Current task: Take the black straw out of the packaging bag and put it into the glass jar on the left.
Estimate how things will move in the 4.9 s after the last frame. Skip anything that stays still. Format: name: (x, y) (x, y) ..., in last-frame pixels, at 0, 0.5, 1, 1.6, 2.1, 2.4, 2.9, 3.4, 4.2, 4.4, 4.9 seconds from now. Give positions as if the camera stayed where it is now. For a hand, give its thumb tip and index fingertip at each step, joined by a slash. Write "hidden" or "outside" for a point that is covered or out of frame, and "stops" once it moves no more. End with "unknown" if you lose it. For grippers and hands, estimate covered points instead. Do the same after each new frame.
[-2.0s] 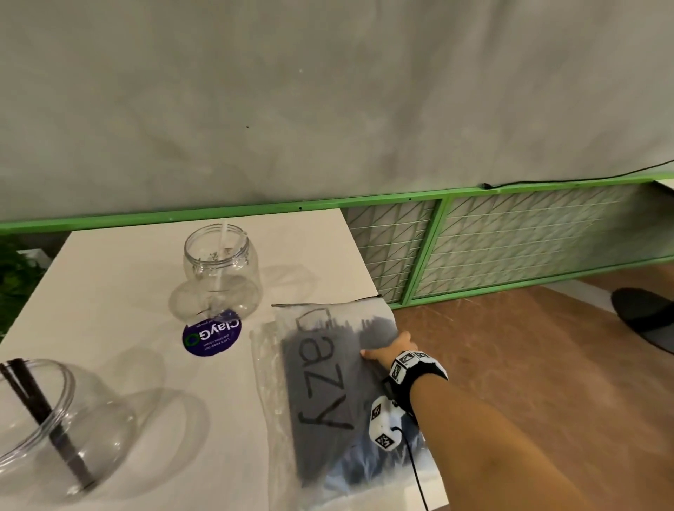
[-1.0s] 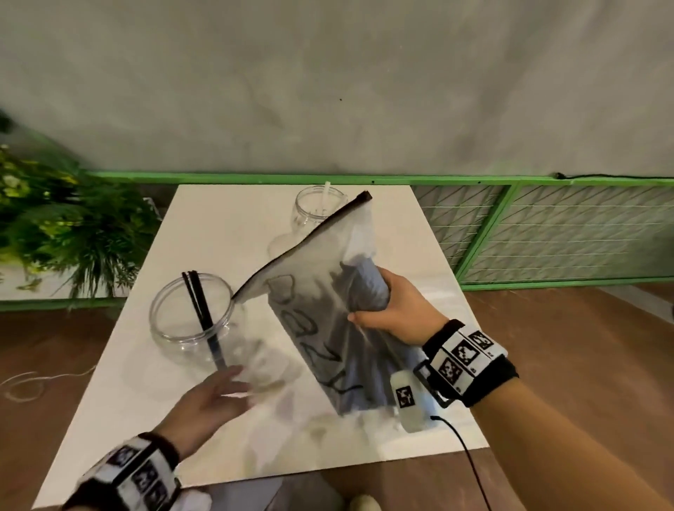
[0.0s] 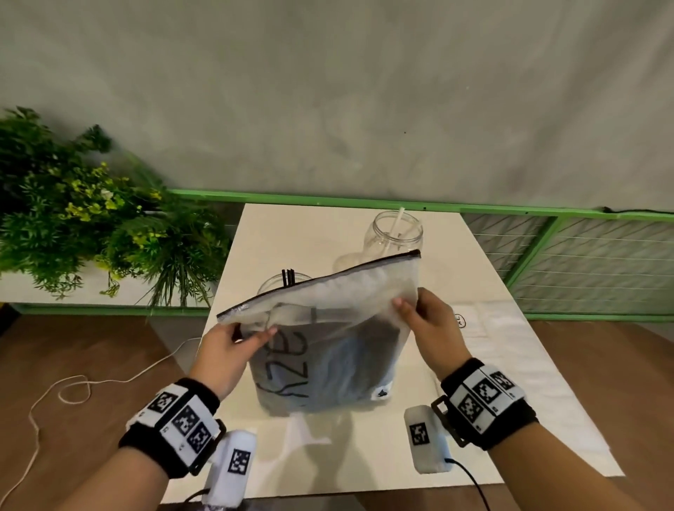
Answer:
frosted zip bag of black straws: (329, 337) (319, 342) (335, 346) (356, 341) (344, 337) (358, 333) (372, 342) (371, 345) (374, 351) (370, 354) (380, 362)
left hand: (272, 330)/(268, 324) (233, 287)/(242, 303) (287, 265)/(277, 237) (329, 267)/(321, 267) (249, 277)/(241, 261) (340, 294)/(336, 282) (346, 279)/(334, 289) (350, 326)/(347, 263) (353, 348)/(344, 266) (351, 347)/(339, 271) (369, 387)/(353, 284)
right hand: (395, 298)/(397, 307) (414, 272)/(411, 283) (417, 279)/(418, 278) (447, 268)/(450, 270) (445, 264)/(447, 266) (438, 245)/(439, 245) (448, 273)/(447, 272) (413, 318)/(407, 325) (417, 346)/(402, 341) (413, 389)/(413, 366) (420, 359)/(408, 361)

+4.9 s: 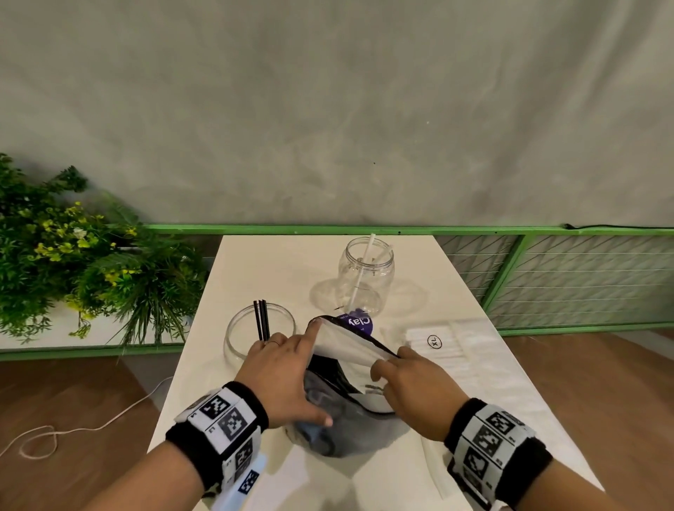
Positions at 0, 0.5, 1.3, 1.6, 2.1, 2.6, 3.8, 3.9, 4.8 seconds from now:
frosted zip bag of black straws: (348, 390) (348, 390) (327, 395) (327, 400) (328, 401) (325, 407) (323, 399) (321, 399) (315, 398)
left hand: (337, 416)/(319, 312) (326, 392)/(332, 321) (313, 374)/(323, 341) (303, 378)/(302, 355) (303, 367)/(304, 336) (284, 372)/(299, 331) (292, 386)/(303, 355) (290, 387)/(307, 353) (273, 391)/(292, 356)
right hand: (386, 384)/(378, 387) (367, 396)/(367, 345) (331, 398)/(334, 359) (350, 390)/(359, 363) (337, 377)/(332, 358) (322, 387)/(321, 354) (305, 403)/(309, 353) (304, 406)/(307, 354) (306, 387)/(306, 354)

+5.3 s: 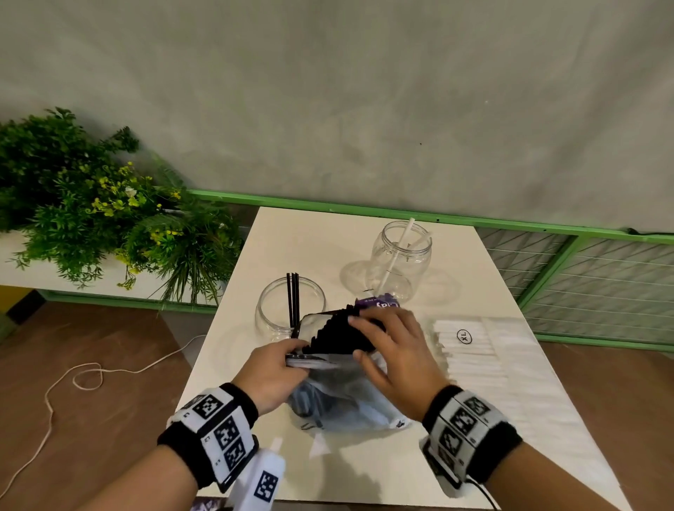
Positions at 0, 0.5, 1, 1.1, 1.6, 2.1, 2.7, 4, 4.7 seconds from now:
frosted zip bag of black straws: (339, 374) (342, 373) (342, 372) (342, 373) (343, 374) (346, 377) (358, 375) (347, 372) (348, 374)
left hand: (299, 370)/(316, 346) (337, 383)/(327, 344) (312, 383)/(315, 337) (309, 382)/(316, 334) (319, 382)/(331, 330) (325, 381)/(336, 334) (330, 373)/(344, 330) (312, 376)/(323, 358) (312, 374)/(330, 361)
right hand: (356, 350)/(353, 320) (359, 410)/(361, 389) (354, 411)/(350, 411) (361, 392)/(358, 386) (342, 405)/(353, 380) (352, 396)/(359, 386) (392, 349)/(389, 317) (346, 381)/(364, 357) (369, 353)/(387, 312)

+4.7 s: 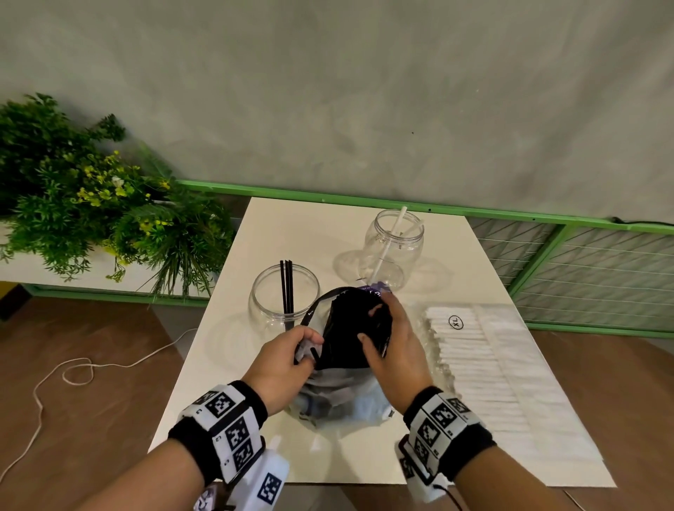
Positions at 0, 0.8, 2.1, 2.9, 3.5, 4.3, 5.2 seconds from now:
left hand: (307, 357)/(324, 344) (328, 353)/(335, 350) (304, 374)/(312, 349) (317, 372)/(325, 359) (300, 381)/(322, 354) (305, 380)/(330, 356) (308, 377)/(329, 356)
right hand: (362, 336)/(380, 295) (334, 359)/(331, 347) (357, 397)/(346, 393) (343, 396)/(325, 373) (357, 359)/(357, 342) (358, 384)/(346, 377) (357, 369)/(348, 371)

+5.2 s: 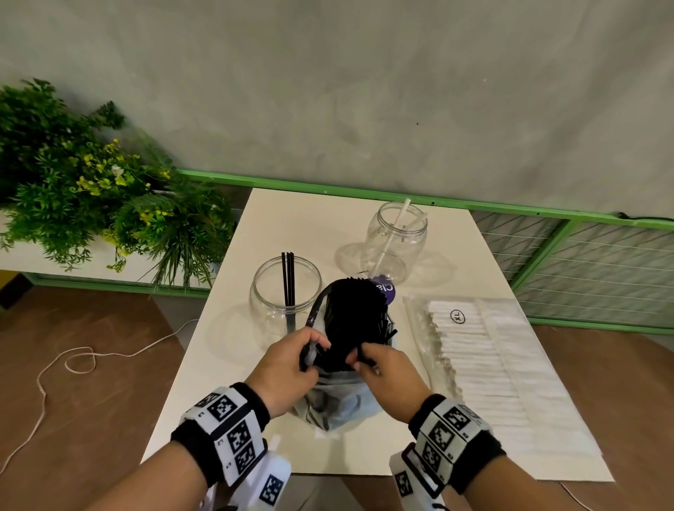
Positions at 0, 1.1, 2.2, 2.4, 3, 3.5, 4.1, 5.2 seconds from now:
left hand: (310, 370)/(331, 349) (302, 358)/(327, 333) (360, 384)/(337, 342) (354, 369)/(339, 331) (335, 335)/(329, 316) (343, 356)/(327, 325) (315, 355)/(322, 315) (324, 378)/(340, 370)
right hand: (359, 363)/(349, 364) (364, 339)/(384, 309) (351, 371)/(364, 332) (350, 368)/(368, 338) (388, 350)/(394, 325) (380, 339)/(373, 303) (340, 430)/(345, 381) (352, 390)/(361, 369)

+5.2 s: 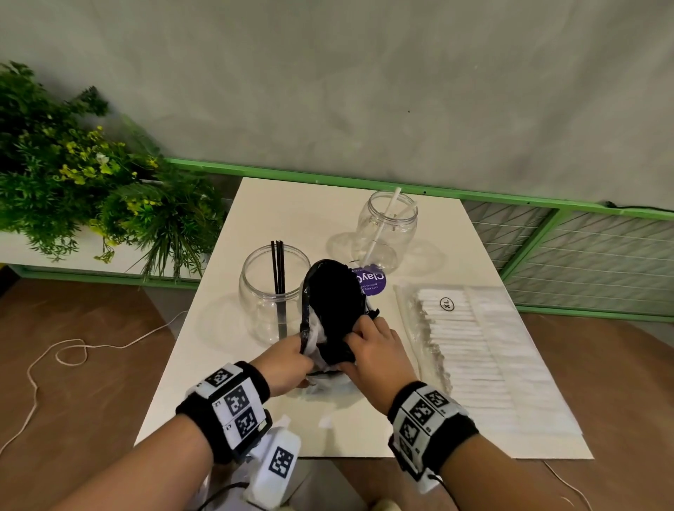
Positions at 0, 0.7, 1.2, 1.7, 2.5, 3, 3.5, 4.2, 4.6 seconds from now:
frosted zip bag of black straws: (334, 327) (342, 333) (342, 331) (343, 329) (332, 326) (336, 329) (338, 327) (347, 343) (346, 337)
left hand: (313, 364)/(329, 356) (327, 354)/(313, 365) (325, 353)/(319, 352) (325, 361)/(324, 358) (322, 358)/(325, 343) (312, 362)/(326, 341) (304, 368)/(317, 363) (314, 377)/(308, 352) (317, 380)/(326, 357)
right hand: (341, 376)/(350, 355) (373, 302)/(369, 279) (379, 301)/(372, 284) (377, 327)/(369, 318) (353, 351)/(344, 329) (353, 364)/(342, 359) (332, 361)/(337, 357) (387, 338)/(400, 287) (359, 363)/(382, 304)

